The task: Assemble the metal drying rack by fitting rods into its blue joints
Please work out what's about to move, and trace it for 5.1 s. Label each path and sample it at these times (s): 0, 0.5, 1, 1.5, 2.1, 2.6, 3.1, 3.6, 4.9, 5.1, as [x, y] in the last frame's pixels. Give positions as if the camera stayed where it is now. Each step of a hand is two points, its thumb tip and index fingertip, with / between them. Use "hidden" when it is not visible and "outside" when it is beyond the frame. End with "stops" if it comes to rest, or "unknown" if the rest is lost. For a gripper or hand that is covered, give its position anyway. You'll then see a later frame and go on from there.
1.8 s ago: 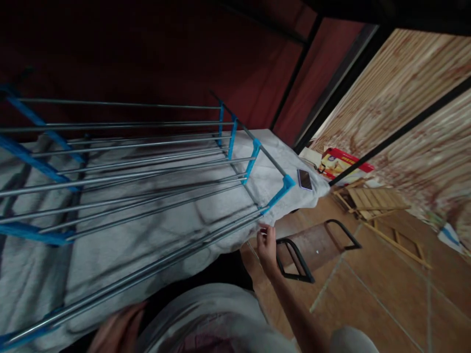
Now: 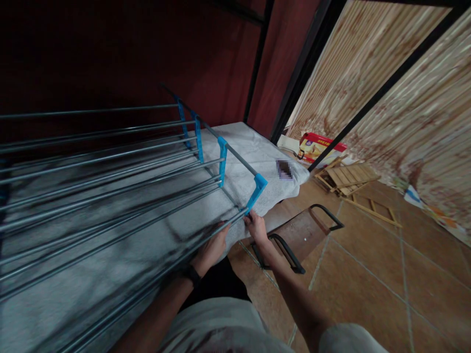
metal drying rack with blue joints: [132, 196] [96, 211] [134, 209] [131, 214] [54, 212] [54, 212] [54, 212] [54, 212] [87, 171] [93, 169]
left hand: [222, 233]/[234, 223] [222, 235]/[233, 224] [204, 262]/[208, 254] [205, 256]/[206, 250] [186, 273]/[204, 249] [167, 232]/[174, 220] [173, 206]/[184, 199] [173, 200]/[182, 190] [201, 178]/[211, 169] [201, 177]/[213, 169]
right hand: [246, 218]/[244, 218] [245, 219]/[243, 216] [248, 220]/[253, 221] [247, 220]/[252, 221] [252, 221]/[252, 208] [234, 218]/[230, 211] [215, 195]/[216, 189] [214, 187]/[215, 181] unknown

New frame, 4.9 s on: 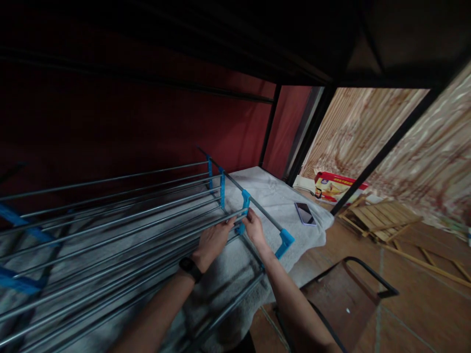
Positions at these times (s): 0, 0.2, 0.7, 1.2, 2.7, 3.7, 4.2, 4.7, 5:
metal drying rack with blue joints: [147, 230] [151, 228] [156, 224] [157, 223] [154, 226] stops
left hand: [228, 228]/[237, 218] [228, 227]/[238, 218] [243, 219]/[245, 215] stops

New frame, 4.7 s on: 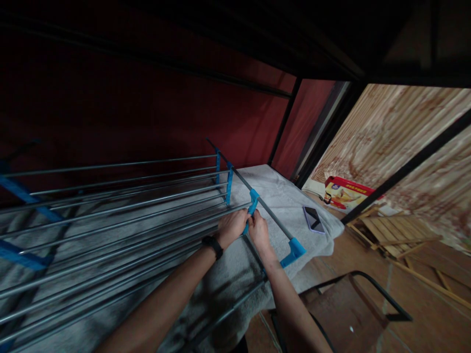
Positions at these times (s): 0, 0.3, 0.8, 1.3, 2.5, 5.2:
metal drying rack with blue joints: [156, 221] [154, 220] [151, 220] [152, 222] [151, 222] [142, 254]
left hand: [248, 217]/[246, 219] [248, 218]/[245, 218] [237, 211]/[242, 203] [239, 210]/[246, 204] [240, 210]/[246, 202] outside
right hand: [251, 218]/[247, 214] [250, 219]/[246, 214] [252, 209]/[251, 199] [253, 207]/[249, 202] [252, 204]/[249, 204] unknown

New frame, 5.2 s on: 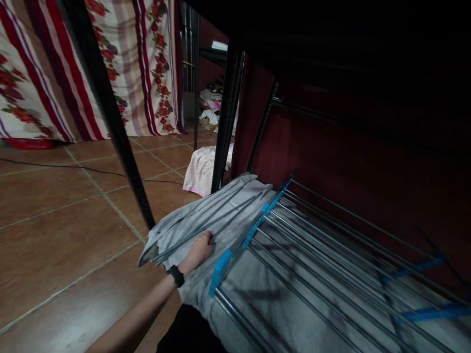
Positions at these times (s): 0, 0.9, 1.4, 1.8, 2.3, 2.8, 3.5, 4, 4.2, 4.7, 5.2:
metal drying rack with blue joints: [324, 270] [324, 270] [324, 270] [324, 270] [324, 270] [324, 270] [324, 270] [324, 270] [324, 270] [324, 270] [338, 289]
silver metal rod: [213, 233] outside outside outside outside outside outside outside outside outside outside

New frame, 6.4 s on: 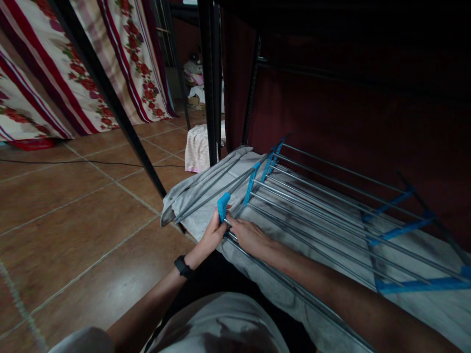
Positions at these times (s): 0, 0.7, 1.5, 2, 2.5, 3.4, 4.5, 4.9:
metal drying rack with blue joints: [313, 221] [314, 220] [310, 218] [314, 214] [312, 210] stops
silver metal rod: [298, 275] [299, 277] [292, 274] [291, 263] [291, 263] hidden hidden hidden
left hand: [227, 223]/[230, 208] [227, 223]/[230, 209] [227, 225]/[228, 209] [235, 187]/[235, 176] [258, 178]/[258, 162] unknown
right hand: [232, 229]/[224, 213] [233, 230]/[224, 220] [230, 228]/[226, 224] [279, 197]/[276, 187] [273, 185]/[261, 176] [273, 185]/[260, 175] [265, 197]/[258, 194] [266, 195]/[259, 191]

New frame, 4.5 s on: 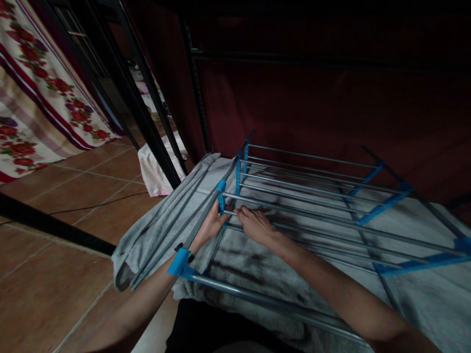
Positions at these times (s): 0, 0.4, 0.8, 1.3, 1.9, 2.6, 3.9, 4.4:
right hand: [242, 218]/[234, 213] [242, 214]/[234, 209] [239, 214]/[234, 210] [238, 213]/[233, 209] [239, 216]/[232, 206] [254, 237]/[248, 230] [248, 228]/[247, 228] [247, 227]/[245, 228]

